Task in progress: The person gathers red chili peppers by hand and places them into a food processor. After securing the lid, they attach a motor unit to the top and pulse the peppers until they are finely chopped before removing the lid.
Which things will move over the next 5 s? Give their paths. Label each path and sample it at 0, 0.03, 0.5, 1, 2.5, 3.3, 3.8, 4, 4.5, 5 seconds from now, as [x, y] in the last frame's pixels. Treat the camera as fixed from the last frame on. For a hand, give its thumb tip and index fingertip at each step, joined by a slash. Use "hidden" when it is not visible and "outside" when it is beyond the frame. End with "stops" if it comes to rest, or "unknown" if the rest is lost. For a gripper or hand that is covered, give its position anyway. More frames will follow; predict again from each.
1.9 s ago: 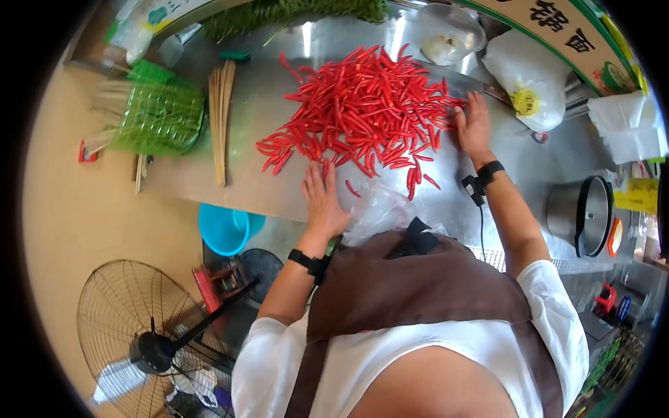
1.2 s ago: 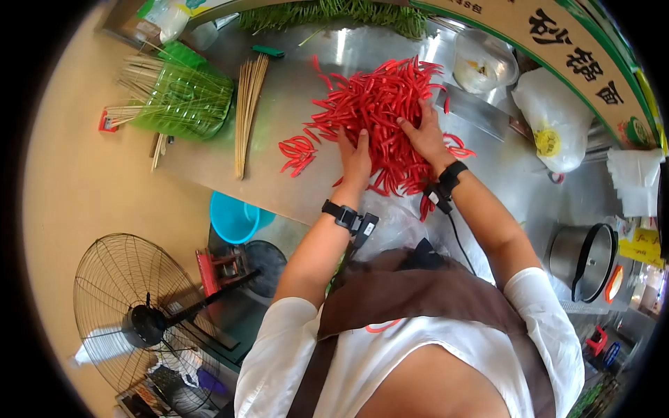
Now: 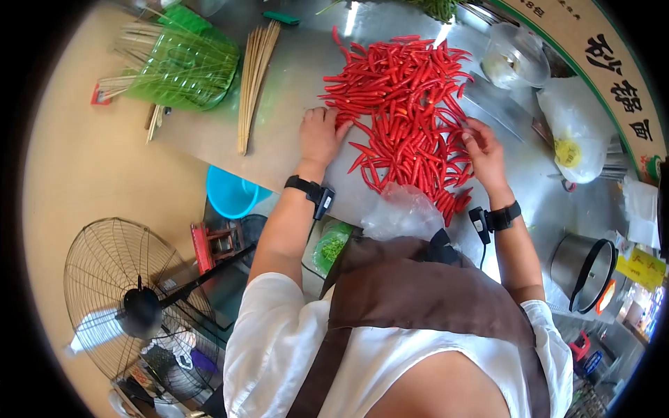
red chili peppers: [406, 115] [406, 113] [406, 112] [403, 106] [411, 114] [415, 120] [413, 123] [408, 124] [421, 131] [415, 131]
clear plastic bag: [402, 214] [402, 214] [402, 214] [402, 214] [402, 214] [402, 214] [402, 214] [402, 214] [402, 214] [398, 255]
left hand: [347, 120]/[336, 111] [348, 118]/[337, 111] [358, 85]/[361, 81] [386, 101]/[384, 92] [363, 117]/[362, 108] [368, 93]/[363, 95] [325, 231]/[326, 218] [338, 259]/[338, 252] [413, 281]/[418, 267] [401, 289]/[404, 280]
right hand: [464, 135]/[466, 121] [465, 136]/[467, 122] [445, 93]/[447, 86] [415, 94]/[424, 94] [489, 266]/[491, 263] [489, 264]/[490, 259] [438, 184]/[445, 177] [439, 177]/[444, 174] [439, 188]/[437, 179] [430, 181]/[428, 175]

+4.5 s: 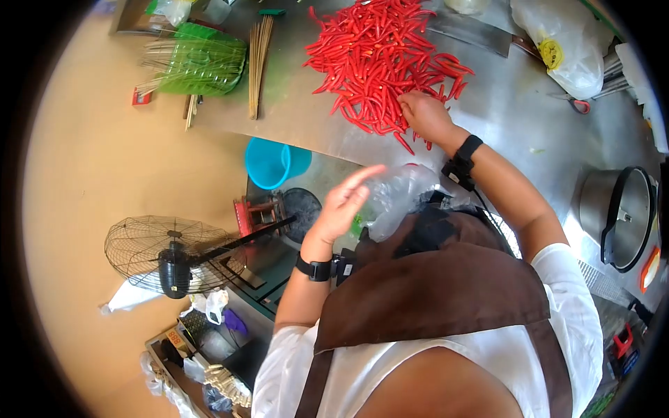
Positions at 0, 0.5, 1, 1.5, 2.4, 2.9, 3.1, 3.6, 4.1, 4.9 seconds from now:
red chili peppers: [378, 63] [375, 64] [372, 66] [372, 65] [372, 52] [362, 44] [362, 47] [361, 34] [349, 31] [352, 36]
clear plastic bag: [397, 195] [399, 197] [374, 202] [376, 196] [379, 164] stops
left hand: [367, 188]/[374, 175] [397, 227]/[403, 219] [372, 211]/[380, 214] [367, 211]/[374, 209] [384, 158]/[387, 146] [402, 143]/[396, 126] [378, 129]/[350, 83] [374, 66]/[364, 36] [328, 52]/[318, 30] [335, 18]/[353, 14]
right hand: [402, 107]/[403, 101] [399, 106]/[399, 101] [401, 107]/[406, 107] [461, 206]/[457, 199] [443, 77]/[442, 72] [432, 66]/[439, 40] [421, 107]/[424, 55] [386, 59]/[380, 32] [382, 8]/outside [371, 4]/[366, 16]

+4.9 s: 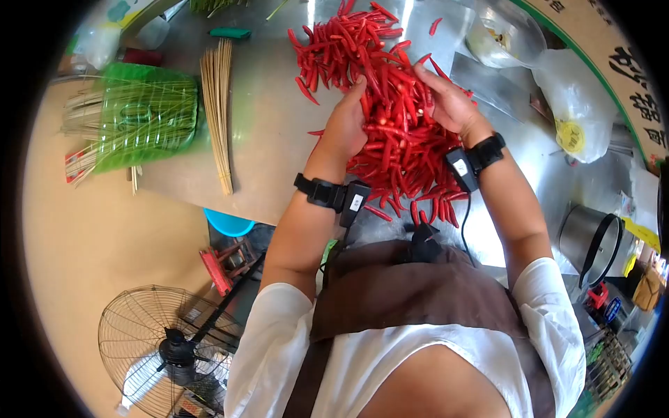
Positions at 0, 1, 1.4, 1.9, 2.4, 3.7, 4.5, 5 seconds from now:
red chili peppers: [395, 115] [402, 113] [403, 105] [459, 109] [597, 225] [395, 154] [375, 133] [471, 140]
left hand: [366, 77]/[384, 69] [411, 156]/[398, 95] [431, 164]/[428, 102] [545, 229]/[573, 174] [609, 268]/[623, 253] [418, 238]/[391, 191] [424, 155]/[416, 120] [579, 237]/[602, 214]
right hand: [420, 64]/[396, 71] [403, 150]/[417, 91] [424, 156]/[444, 97] [558, 231]/[580, 177] [622, 270]/[626, 253] [465, 232]/[484, 185] [419, 164]/[430, 133] [572, 236]/[602, 230]

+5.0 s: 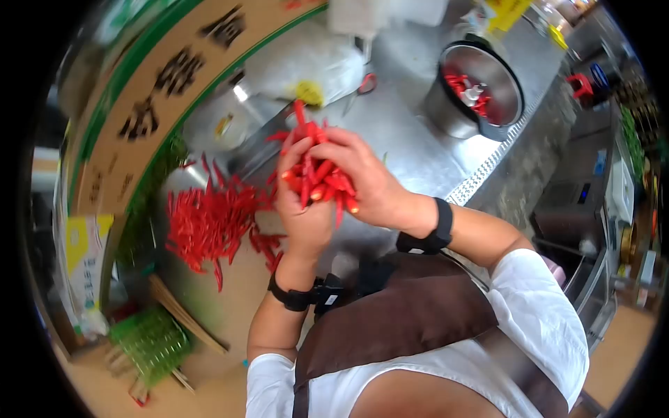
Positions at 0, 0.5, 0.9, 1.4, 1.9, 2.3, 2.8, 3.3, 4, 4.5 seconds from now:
red chili peppers: [318, 172] [454, 102] [219, 223] [219, 223] [219, 223] [219, 223] [219, 223] [209, 223] [225, 226] [243, 235]
left hand: [337, 176]/[309, 139] [487, 89]/[480, 58] [379, 114]/[382, 96] [306, 277]/[292, 267] [268, 303]/[262, 297] [251, 296]/[245, 290] [222, 284]/[200, 279] [181, 244]/[163, 249] [216, 252]/[189, 227] [247, 278]/[205, 250]
right hand: [330, 186]/[317, 150] [506, 90]/[510, 65] [553, 104]/[545, 102] [350, 193]/[349, 190] [263, 200]/[263, 192] [256, 186]/[262, 182] [337, 164]/[341, 160] [238, 205]/[226, 182] [197, 232]/[196, 219] [257, 237]/[211, 222]

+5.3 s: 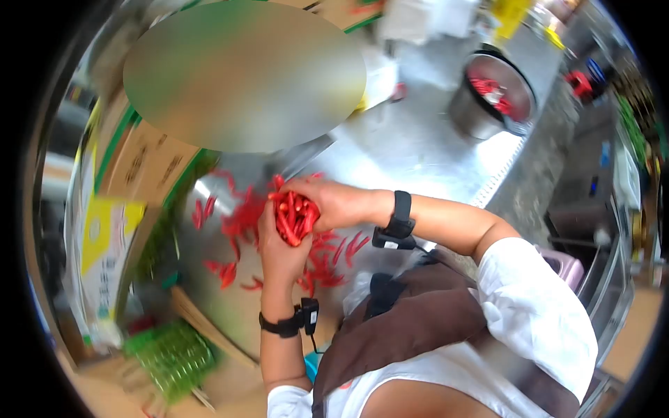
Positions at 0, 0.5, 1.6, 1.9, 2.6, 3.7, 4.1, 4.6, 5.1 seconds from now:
red chili peppers: [293, 216] [496, 79] [290, 232] [290, 232] [292, 231] [306, 249] [297, 241] [347, 191] [508, 86]
left hand: [308, 230]/[275, 195] [505, 95]/[500, 49] [354, 282]/[311, 281] [269, 284]/[237, 297] [209, 218]/[191, 213] [318, 278]/[277, 249] [302, 250]/[274, 230] [353, 201]/[335, 161] [501, 91]/[507, 62]
right hand: [310, 228]/[282, 194] [511, 93]/[508, 53] [418, 137]/[419, 130] [354, 180]/[346, 168] [214, 202]/[209, 189] [328, 255]/[283, 231] [299, 251]/[272, 227] [350, 200]/[334, 159] [511, 92]/[511, 61]

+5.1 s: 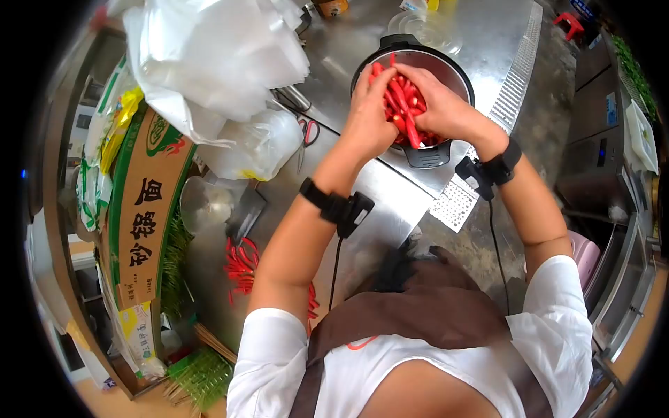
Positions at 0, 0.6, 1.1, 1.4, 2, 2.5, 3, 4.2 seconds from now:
red chili peppers: [402, 104] [399, 112] [293, 296] [283, 291] [276, 279] [284, 277] [262, 276] [415, 105]
left hand: [391, 117]/[389, 72] [299, 244]/[270, 225] [310, 309]/[270, 306] [268, 302]/[235, 298] [242, 281]/[234, 273] [264, 306]/[236, 288] [259, 290]/[245, 280] [378, 134]/[375, 93]
right hand: [400, 118]/[394, 68] [423, 101]/[421, 85] [317, 272]/[288, 248] [278, 290]/[255, 273] [234, 272]/[231, 263] [267, 270]/[239, 259] [257, 290]/[241, 280] [420, 104]/[415, 69]

